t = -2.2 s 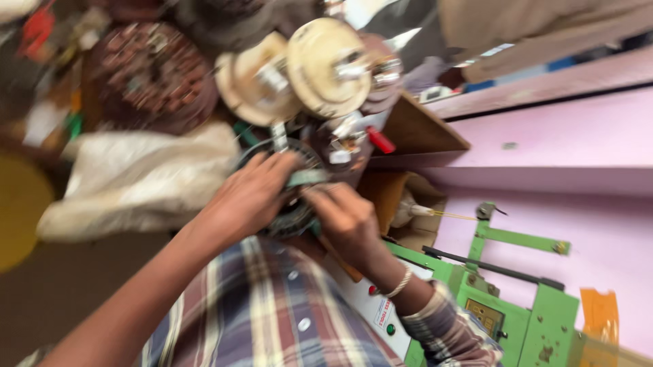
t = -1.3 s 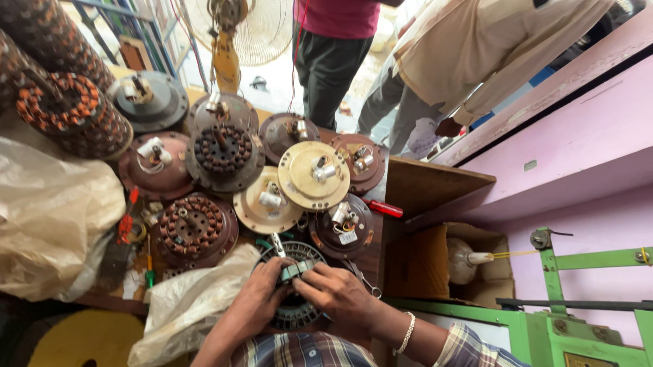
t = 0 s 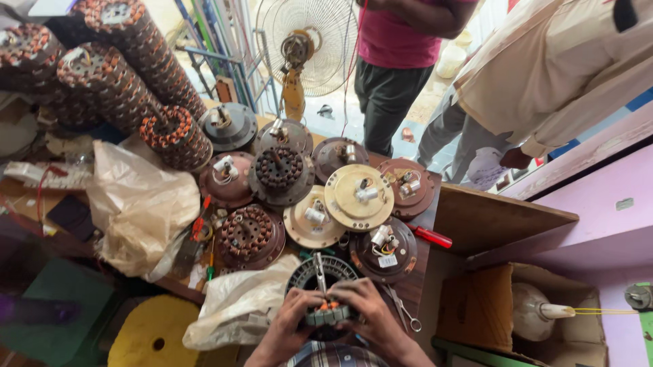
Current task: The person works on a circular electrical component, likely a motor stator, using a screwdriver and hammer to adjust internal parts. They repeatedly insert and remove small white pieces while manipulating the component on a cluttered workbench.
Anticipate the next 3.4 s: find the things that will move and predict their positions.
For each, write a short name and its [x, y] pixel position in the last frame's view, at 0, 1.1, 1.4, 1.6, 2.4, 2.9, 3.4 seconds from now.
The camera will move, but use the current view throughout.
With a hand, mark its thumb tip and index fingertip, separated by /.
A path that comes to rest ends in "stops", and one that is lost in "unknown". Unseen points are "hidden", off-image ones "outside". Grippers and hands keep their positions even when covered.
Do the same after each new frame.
copper-wound stator with steel shaft: [326, 313] [325, 315] [329, 305] [326, 307] [326, 312] [322, 296] [321, 288]
left hand: [317, 328]/[320, 304] [330, 314]/[322, 295] [330, 320]/[318, 299] [324, 310]/[317, 297] [324, 306]/[317, 295] [329, 297]/[314, 282] [327, 305]/[311, 284]
right hand: [341, 329]/[333, 294] [337, 320]/[330, 292] [344, 319]/[335, 281] [379, 259]/[360, 234] [352, 323]/[335, 296] [337, 303]/[335, 274] [336, 305]/[334, 275]

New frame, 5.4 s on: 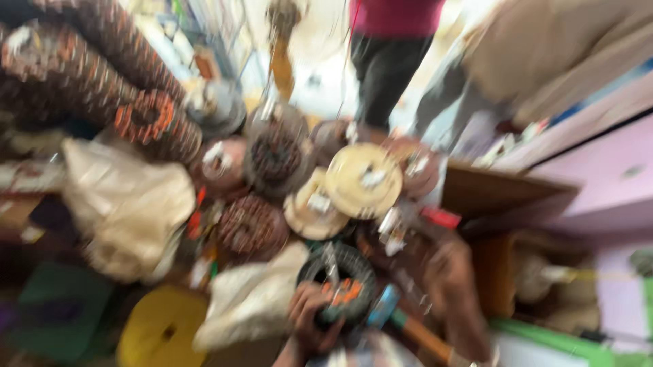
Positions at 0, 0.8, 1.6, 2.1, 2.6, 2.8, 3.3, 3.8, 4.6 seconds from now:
copper-wound stator with steel shaft: [340, 301] [334, 316] [328, 298] [328, 295] [330, 285] [330, 289] [345, 284] [337, 293] [328, 307]
left hand: [341, 322]/[326, 306] [336, 325]/[321, 311] [330, 307]/[316, 293] [327, 301]/[314, 289] [331, 293]/[319, 280] [334, 303]/[319, 288] [345, 299]/[342, 278] [337, 299]/[333, 282] [330, 311]/[329, 293]
right hand: [427, 253]/[410, 229] [423, 250]/[397, 237] [353, 305]/[343, 284] [349, 302]/[345, 282] [348, 293]/[346, 272] [350, 306]/[349, 278] [359, 291]/[360, 267] [351, 200]/[329, 188] [403, 327]/[384, 301]

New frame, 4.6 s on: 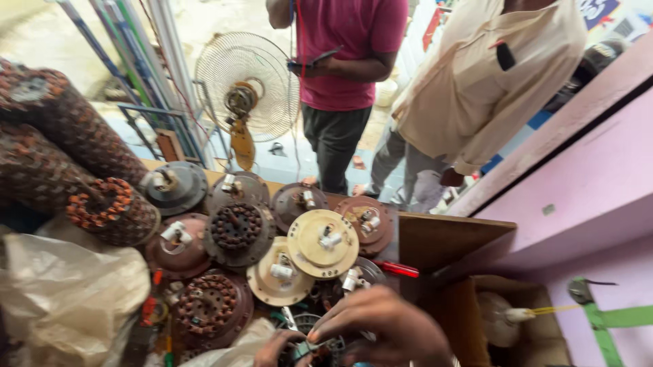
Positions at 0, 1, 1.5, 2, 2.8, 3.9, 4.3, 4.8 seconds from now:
copper-wound stator with steel shaft: [303, 350] [303, 342] [301, 331] [300, 324] [312, 324] [314, 322] [317, 325] [303, 326]
left hand: [306, 353]/[303, 334] [301, 347]/[292, 336] [297, 337]/[287, 328] [299, 332]/[294, 310] [315, 337]/[309, 316] [316, 325]/[306, 314] [319, 334]/[308, 315] [312, 339]/[298, 321]
right hand: [356, 356]/[336, 333] [362, 282]/[366, 255] [330, 331]/[320, 313] [325, 343]/[315, 328] [333, 335]/[325, 325] [369, 327]/[370, 315] [373, 327]/[375, 323] [382, 338]/[382, 330]

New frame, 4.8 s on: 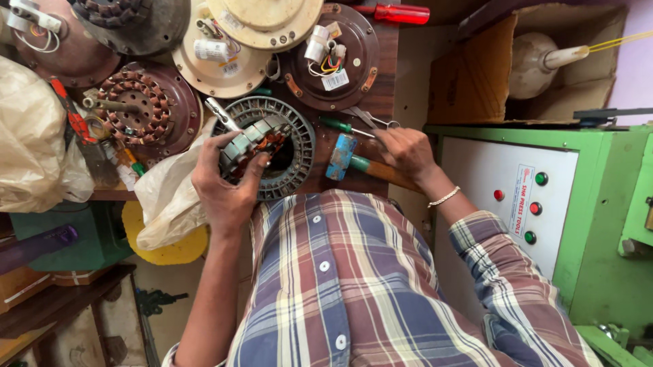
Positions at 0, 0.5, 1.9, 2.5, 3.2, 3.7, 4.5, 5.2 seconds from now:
copper-wound stator with steel shaft: [252, 144] [274, 171] [275, 173] [271, 177] [270, 177] [269, 179] [276, 173] [267, 158]
green-handled screwdriver: [347, 127] hidden [373, 112] [289, 189] [291, 168] [280, 175] [341, 153] [335, 133]
left hand: [267, 157]/[242, 138] [282, 188]/[271, 167] [291, 190]/[263, 177] [290, 186]/[263, 176] [289, 184]/[262, 176] [290, 184]/[263, 176] [291, 183]/[263, 173] [276, 163]/[249, 155]
right hand: [373, 142]/[373, 133] [338, 124]/[341, 118] [362, 114]/[372, 99] [302, 187]/[290, 164] [286, 176]/[283, 155] [280, 178]/[272, 158] [335, 159]/[345, 131] [320, 140]/[327, 117]

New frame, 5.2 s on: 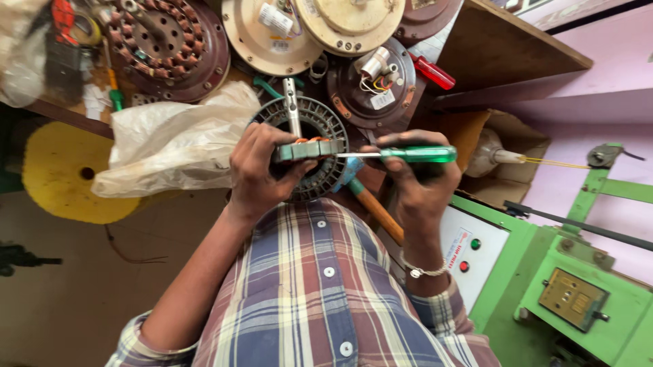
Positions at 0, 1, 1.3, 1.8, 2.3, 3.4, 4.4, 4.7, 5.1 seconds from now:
copper-wound stator with steel shaft: [307, 151] [306, 149] [300, 152] [302, 150] [290, 154] [308, 146] [303, 149] [311, 134] [313, 138]
green-handled screwdriver: [398, 154] [361, 146] [342, 156] [381, 147] [335, 153] [380, 141] [386, 145] hidden hidden
left hand: [312, 158]/[292, 141] [307, 162]/[307, 136] [308, 167]/[307, 138] [306, 169]/[305, 136] [309, 167]/[310, 136] [314, 164]/[315, 128] [308, 165]/[305, 112] [307, 148]/[308, 122] [306, 154]/[302, 130]
right hand: [382, 155]/[395, 136] [344, 154]/[352, 130] [332, 166]/[331, 142] [371, 157]/[412, 97] [341, 156]/[345, 124] [377, 148]/[436, 106] [359, 156]/[388, 109] [361, 146]/[364, 127] [361, 147]/[360, 122]

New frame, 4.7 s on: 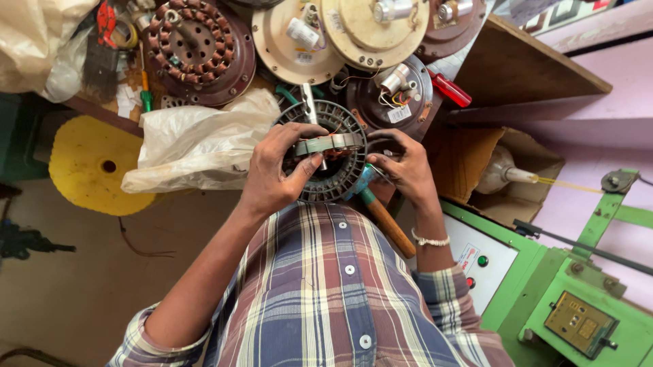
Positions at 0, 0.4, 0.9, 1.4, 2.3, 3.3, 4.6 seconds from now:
copper-wound stator with steel shaft: [324, 145] [325, 149] [325, 149] [324, 143] [305, 140] stops
small translucent white plastic bag: [199, 146] [199, 146] [199, 146] [199, 146] [202, 139] [221, 135] [207, 128]
left hand: [319, 158]/[321, 134] [317, 164]/[314, 141] [320, 163]/[321, 129] [318, 157]/[321, 131] [215, 146]/[192, 123] [236, 154]/[219, 148] [239, 163]/[224, 147]
right hand: [368, 159]/[372, 140] [370, 159]/[370, 136] [338, 162]/[328, 137] [336, 161]/[327, 122] [413, 156]/[409, 150] [449, 145]/[442, 144] [459, 158]/[447, 161]

